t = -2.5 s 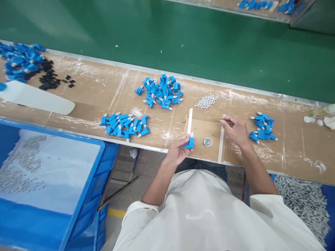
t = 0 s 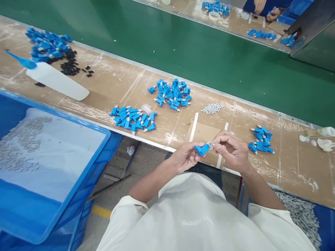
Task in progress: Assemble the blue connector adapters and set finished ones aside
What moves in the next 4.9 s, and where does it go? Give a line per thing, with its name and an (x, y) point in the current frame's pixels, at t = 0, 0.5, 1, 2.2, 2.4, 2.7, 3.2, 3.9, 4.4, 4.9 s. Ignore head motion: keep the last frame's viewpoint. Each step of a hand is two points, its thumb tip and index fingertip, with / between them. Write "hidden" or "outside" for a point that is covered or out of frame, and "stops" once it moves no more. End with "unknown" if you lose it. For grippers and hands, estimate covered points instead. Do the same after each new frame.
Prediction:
blue connector adapter with white tip: hidden hidden hidden hidden outside outside outside outside outside (303, 117)
left hand: (205, 144)/(203, 147) (206, 144)/(203, 150) (207, 145)/(202, 150) (170, 90)/(169, 93) unknown
right hand: (214, 145)/(212, 146) (212, 147)/(208, 149) (218, 145)/(218, 142) (230, 150)/(224, 147) (240, 147)/(238, 146) (231, 142)/(230, 143) (224, 142)/(220, 143) (234, 138)/(231, 138) (284, 129)/(281, 129) unknown

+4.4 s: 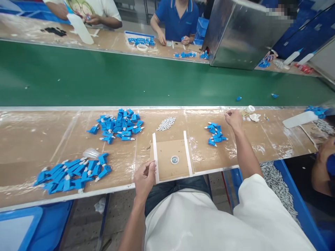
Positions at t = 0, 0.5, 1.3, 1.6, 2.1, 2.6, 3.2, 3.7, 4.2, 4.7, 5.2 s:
blue connector adapter with white tip: (239, 98) (221, 106) (197, 116) (175, 148) (163, 161) (151, 164) (149, 162) (149, 162) (150, 162) (166, 167) (169, 170)
thin wooden applicator stick: hidden hidden hidden hidden hidden hidden (176, 155) (175, 155) (178, 151) (175, 159) (172, 163)
left hand: (154, 163)/(155, 162) (155, 159)/(153, 163) (155, 155)/(153, 156) (172, 158)/(173, 150) (162, 160)/(166, 156) (150, 161)/(152, 159) (150, 159)/(151, 158) (150, 159)/(152, 158) (150, 158)/(151, 158) (161, 163)/(168, 167) (164, 165)/(171, 169)

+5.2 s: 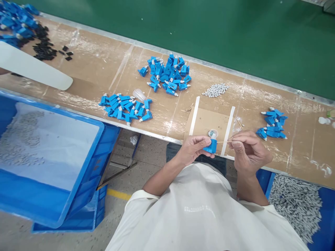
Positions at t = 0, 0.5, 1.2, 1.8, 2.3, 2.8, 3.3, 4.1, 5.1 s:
blue connector adapter with white tip: (211, 146) (211, 146) (208, 146) (203, 143) (202, 143) (194, 136) (193, 134) (193, 132) (201, 131)
thin wooden applicator stick: (225, 142) (221, 142) (219, 143) (220, 132) (221, 132) (217, 132) hidden hidden hidden
left hand: (212, 140)/(212, 146) (213, 140)/(211, 147) (209, 140)/(212, 144) (204, 138)/(208, 142) (203, 138)/(206, 141) (195, 131)/(196, 132) (194, 129)/(196, 130) (191, 127)/(196, 130) (199, 127)/(203, 128)
right hand: (234, 141)/(231, 142) (228, 140)/(228, 141) (224, 143)/(224, 145) (227, 132)/(225, 134) (227, 132)/(224, 132) (221, 130)/(217, 130) (212, 98)/(210, 100) (204, 92)/(206, 96) (209, 127)/(209, 128)

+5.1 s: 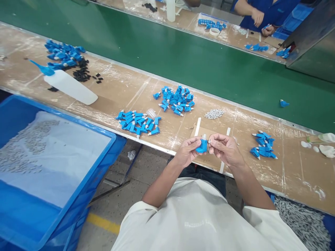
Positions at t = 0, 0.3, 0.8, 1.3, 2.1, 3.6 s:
blue connector adapter with white tip: (202, 146) (201, 147) (203, 152) (202, 152) (207, 155) (237, 110)
left hand: (201, 141)/(203, 143) (203, 141)/(201, 146) (205, 145)/(202, 150) (204, 147)/(203, 150) (210, 149)/(205, 156) (232, 118)/(225, 120)
right hand: (210, 142)/(209, 143) (211, 144)/(210, 146) (212, 149)/(206, 150) (211, 153)/(207, 155) (211, 152)/(205, 151) (232, 113)/(235, 109)

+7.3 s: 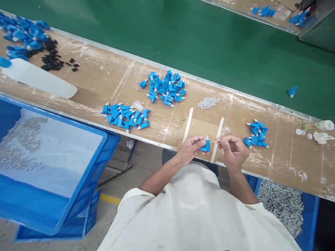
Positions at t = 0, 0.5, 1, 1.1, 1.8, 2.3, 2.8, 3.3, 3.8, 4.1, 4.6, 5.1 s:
blue connector adapter with white tip: (206, 145) (205, 145) (204, 145) (205, 145) (202, 145) (198, 145) (192, 141) (187, 140) stops
blue connector adapter with white tip: (292, 91) (292, 91) (292, 91) (292, 91) (292, 91) (292, 91) (292, 91) (264, 78) (243, 101) (242, 103) (239, 107) (239, 107)
thin wooden applicator stick: (214, 141) (213, 140) (212, 141) (212, 141) (217, 141) (212, 140) (207, 141) hidden hidden hidden hidden hidden
left hand: (207, 141)/(207, 143) (206, 141)/(205, 142) (206, 141)/(205, 142) (206, 141)/(205, 142) (203, 141)/(205, 141) (200, 141)/(201, 141) (193, 137)/(192, 136) (188, 137)/(187, 136) (187, 136)/(188, 135) (189, 136)/(189, 135) stops
right hand: (222, 140)/(221, 140) (220, 141)/(219, 141) (216, 143)/(215, 142) (216, 142)/(216, 143) (226, 140)/(225, 140) (216, 140)/(216, 141) (207, 141)/(208, 137) (252, 88)/(264, 82) (240, 104)/(241, 105) (236, 105)/(236, 101) (221, 102)/(217, 103) (221, 101)/(223, 104)

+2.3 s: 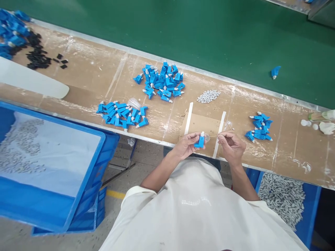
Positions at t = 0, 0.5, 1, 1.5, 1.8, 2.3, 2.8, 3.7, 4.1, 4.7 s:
blue connector adapter with white tip: (200, 142) (193, 137) (188, 137) (189, 136) (189, 136) (190, 136) (190, 135) (199, 142) (201, 146) (201, 146)
blue connector adapter with white tip: (275, 72) (275, 72) (270, 66) (247, 93) (245, 95) (243, 99) stops
left hand: (202, 137)/(202, 138) (194, 133)/(194, 132) (189, 134)/(188, 133) (188, 133)/(189, 132) (190, 133)/(190, 132) (190, 132)/(191, 131) (191, 133)/(191, 131) (199, 139)/(199, 135) (201, 141)/(201, 140) (203, 140)/(199, 144)
right hand: (219, 136)/(218, 136) (209, 136)/(210, 133) (256, 77)/(269, 71) (242, 96)/(243, 97) (239, 98)/(239, 92) (223, 94)/(218, 95) (223, 94)/(225, 97) (209, 144)/(209, 140) (210, 146)/(208, 142) (210, 143)/(207, 144)

